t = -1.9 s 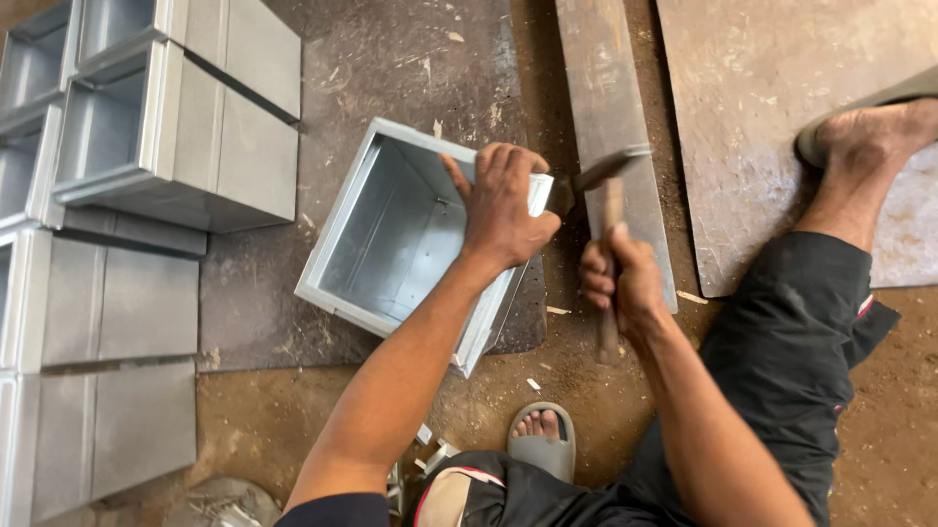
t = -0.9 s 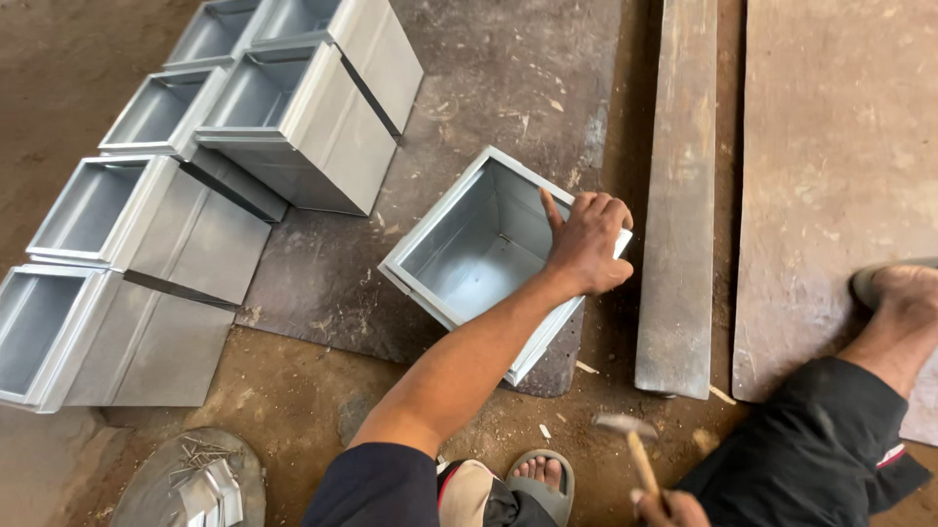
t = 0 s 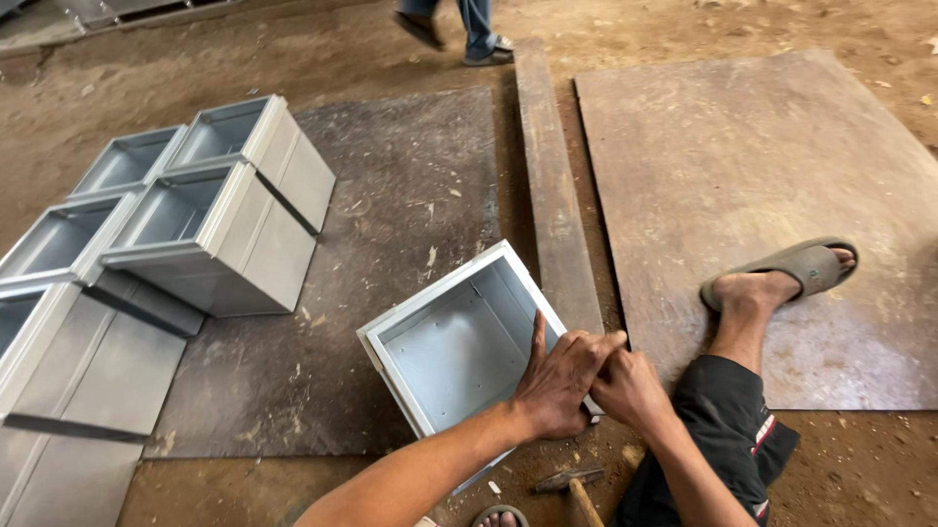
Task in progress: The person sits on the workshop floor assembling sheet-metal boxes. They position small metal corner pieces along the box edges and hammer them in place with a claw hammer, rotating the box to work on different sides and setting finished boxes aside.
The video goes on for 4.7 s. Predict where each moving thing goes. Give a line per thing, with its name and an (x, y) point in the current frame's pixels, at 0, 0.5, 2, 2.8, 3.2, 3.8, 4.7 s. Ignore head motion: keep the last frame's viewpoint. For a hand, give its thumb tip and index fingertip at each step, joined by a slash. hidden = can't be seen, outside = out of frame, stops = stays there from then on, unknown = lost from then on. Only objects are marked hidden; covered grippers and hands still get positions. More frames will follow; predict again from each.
open sheet-metal box: (466, 359) (493, 405) (532, 297) (537, 308) stops
wooden-handled hammer: (579, 495) hidden (583, 504) (618, 394) (610, 395) (615, 392) (626, 394)
left hand: (572, 412)/(620, 334) (517, 360)/(540, 303) (656, 318)/(647, 285) (673, 310)/(663, 279) (674, 311)/(664, 281) (674, 313)/(660, 285) (682, 311)/(665, 277)
right hand: (586, 366)/(599, 372) (586, 459)/(598, 473) (591, 517)/(611, 516) (634, 422)/(641, 459) stops

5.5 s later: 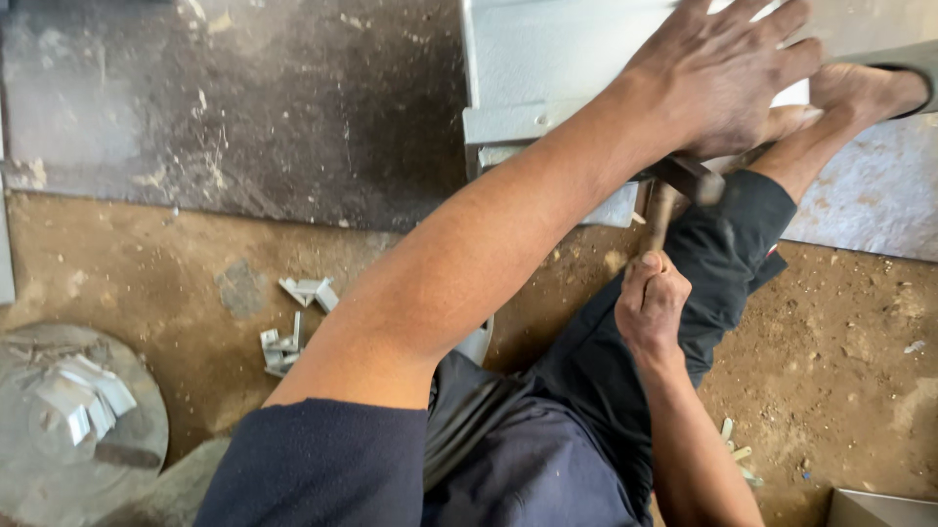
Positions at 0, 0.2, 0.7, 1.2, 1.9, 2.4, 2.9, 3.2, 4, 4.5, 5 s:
open sheet-metal box: (575, 70) (576, 62) (573, 67) (570, 69) (570, 71) (572, 50) (631, 1) (614, 20) (648, 57) (740, 103) (793, 104)
wooden-handled hammer: (663, 212) (649, 205) (639, 206) (637, 210) (662, 208) (546, 300) (539, 316) (539, 316) (539, 316) (539, 316) (541, 299)
left hand: (800, 119)/(803, 53) (797, 114)/(806, 51) (786, 103)/(815, 45) (794, 106)/(803, 47) (799, 109)/(801, 52) (785, 112)/(791, 46) (776, 120)/(860, 21) (483, 249)/(470, 197) (531, 152)/(539, 77) (717, 164)/(875, 75) (724, 130)/(882, 58)
right hand: (646, 243)/(634, 272) (642, 244)/(632, 277) (639, 244)/(638, 277) (647, 242)/(645, 272) (653, 241)/(644, 273) (542, 334)/(552, 358) (680, 157)/(690, 128) (682, 158)/(690, 132) (732, 164)/(737, 157) (705, 189)/(688, 189) (526, 318)/(546, 333)

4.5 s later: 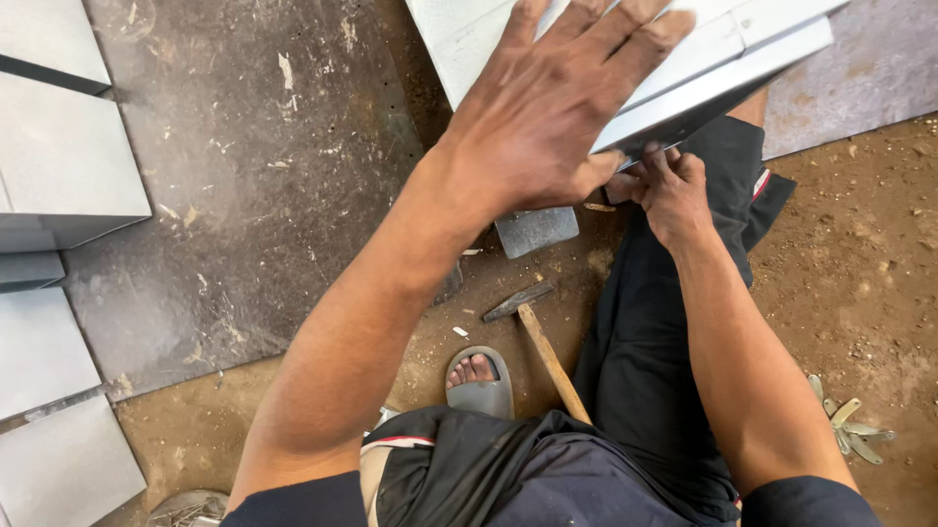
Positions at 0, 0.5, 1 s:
open sheet-metal box: (616, 66) (638, 61) (637, 63)
wooden-handled hammer: (542, 344) (539, 326) (529, 314)
left hand: (596, 153)/(678, 9) (595, 113)/outside (615, 111)/outside
right hand: (652, 146)/(637, 152) (530, 351)/(560, 356) (498, 311)/(533, 337)

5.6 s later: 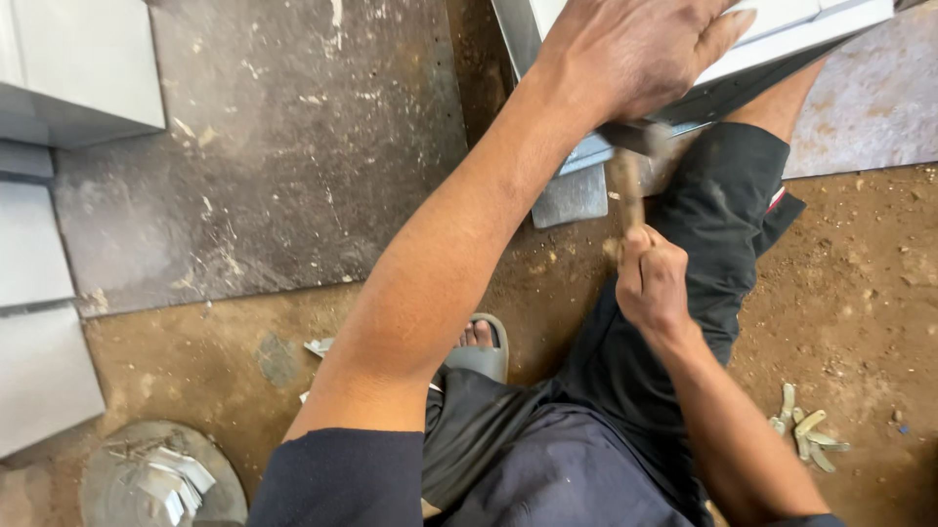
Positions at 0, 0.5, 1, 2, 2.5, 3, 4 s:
open sheet-metal box: (682, 59) (682, 55) (685, 54) (287, 112) (268, 117) (400, 211) (400, 211)
wooden-handled hammer: (632, 187) (608, 183) (647, 235) (567, 287) (568, 292) (576, 306) (576, 306)
left hand: (726, 20)/(712, 16) (738, 13)/outside (681, 101)/outside (234, 202)/(153, 195) (330, 233)/(274, 222) (364, 269)/(332, 261) (471, 328)/(477, 318)
right hand: (633, 226)/(632, 260) (616, 231)/(612, 255) (628, 283)/(615, 323) (548, 304)/(568, 322) (549, 309)/(572, 319) (640, 327)/(653, 313) (814, 421)/(819, 429)

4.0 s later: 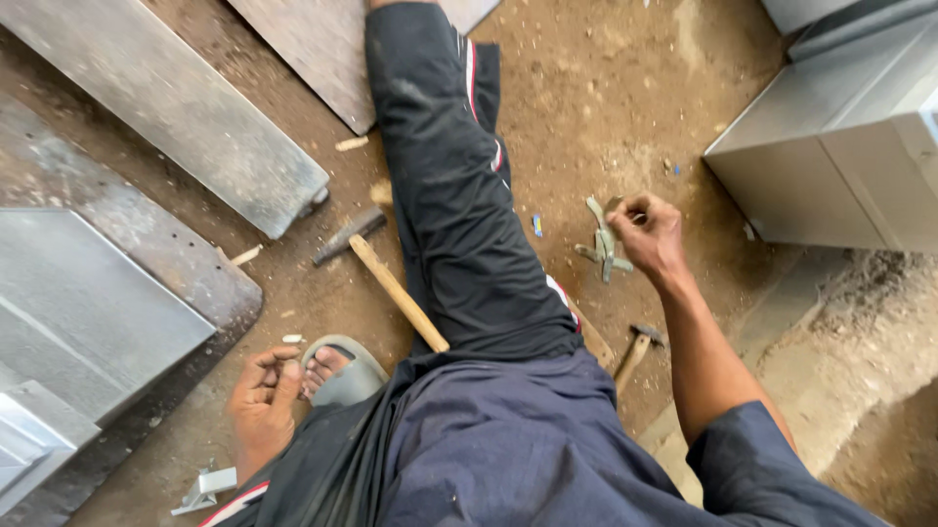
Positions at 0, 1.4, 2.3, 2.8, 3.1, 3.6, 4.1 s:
open sheet-metal box: (81, 337) (81, 337) outside outside (50, 181) (72, 336) (54, 356)
small flat brass-coloured latch strip: (621, 209) hidden outside outside (93, 243) (206, 291) (231, 229)
left hand: (296, 367)/(295, 353) (317, 313)/(328, 326) outside outside outside outside (73, 235)/outside
right hand: (611, 211)/(617, 215) (324, 291)/(342, 294) (146, 270)/(125, 278) (230, 165)/(232, 192) (267, 173)/(259, 189) (286, 250)/(272, 260) (310, 213)/(298, 212)

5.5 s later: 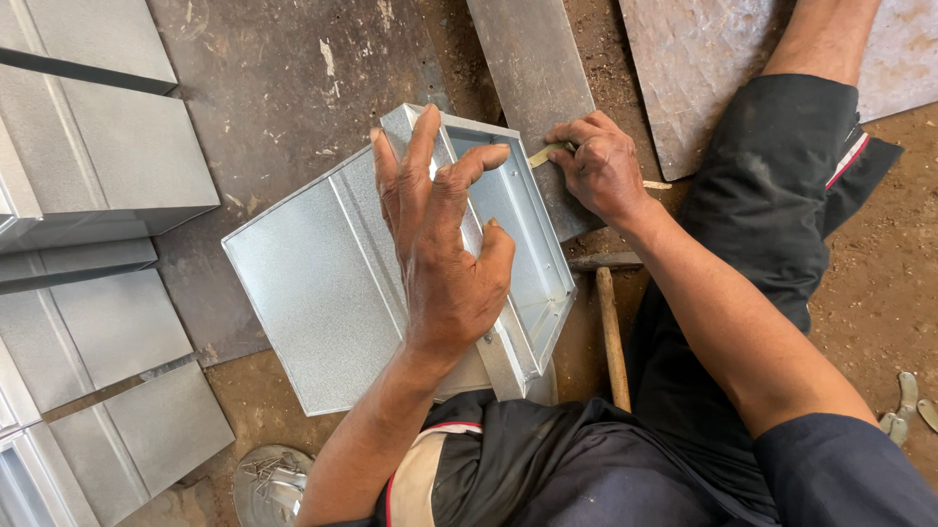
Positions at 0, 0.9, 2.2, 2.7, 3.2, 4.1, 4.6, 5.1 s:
wooden-handled hammer: (610, 319) (610, 319) (626, 211) (561, 180) (556, 178) (556, 182) (555, 176) (551, 168)
left hand: (483, 228)/(499, 156) (482, 233)/(501, 160) (489, 180)/(446, 113) (492, 181)/(448, 112) (495, 179)/(450, 111) (489, 162)/(451, 100) (490, 162)/(452, 100) (492, 169)/(461, 108)
right hand: (552, 152)/(555, 152) (547, 155)/(551, 156) (624, 260)/(650, 270) (592, 208)/(617, 228) (591, 222)/(611, 219) (586, 211)/(612, 213) stops

